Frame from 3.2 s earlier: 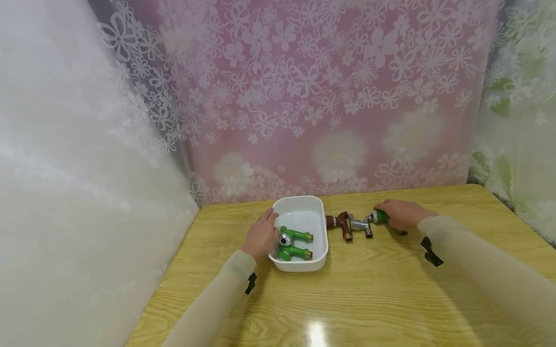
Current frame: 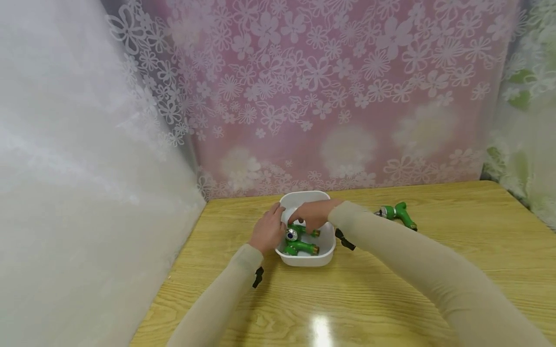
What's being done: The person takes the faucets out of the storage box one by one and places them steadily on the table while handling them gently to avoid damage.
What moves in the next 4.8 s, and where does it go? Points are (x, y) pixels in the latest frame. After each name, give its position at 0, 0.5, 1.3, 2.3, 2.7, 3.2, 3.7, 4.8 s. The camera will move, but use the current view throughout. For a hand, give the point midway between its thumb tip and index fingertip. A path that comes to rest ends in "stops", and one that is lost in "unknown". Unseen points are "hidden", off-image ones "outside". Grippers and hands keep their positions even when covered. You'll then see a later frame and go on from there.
green faucet with silver collar: (301, 229) (300, 230) (301, 229) (322, 211) (341, 209) (369, 207) (392, 204) (421, 205)
right hand: (302, 228) (300, 231) (303, 227) (323, 215) (338, 210) (365, 208) (387, 204) (420, 206)

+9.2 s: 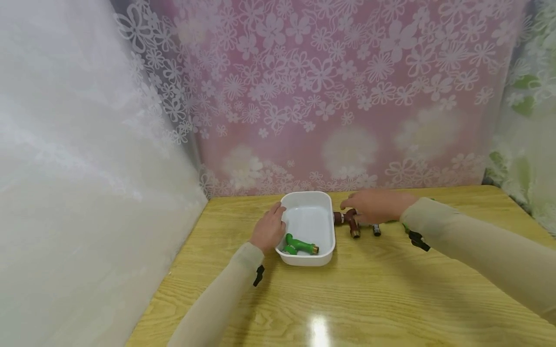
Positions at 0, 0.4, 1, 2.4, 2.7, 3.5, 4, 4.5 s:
green faucet with silver collar: (298, 245) (298, 245) (298, 245) (297, 247) (297, 247) (297, 247) (304, 238) (309, 224)
right hand: (351, 217) (333, 222) (312, 230) (297, 249) (298, 249) (299, 246) (305, 241) (311, 227)

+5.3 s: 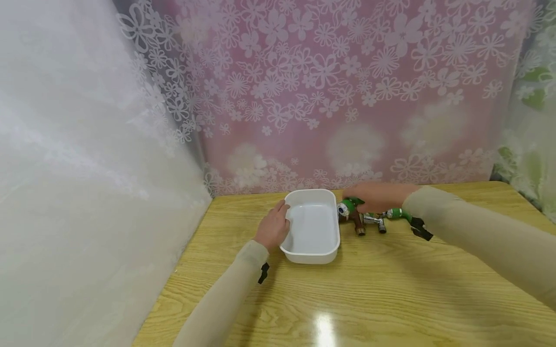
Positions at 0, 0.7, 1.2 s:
green faucet with silver collar: (354, 205) (395, 196) (419, 193)
right hand: (354, 209) (391, 197) (418, 194)

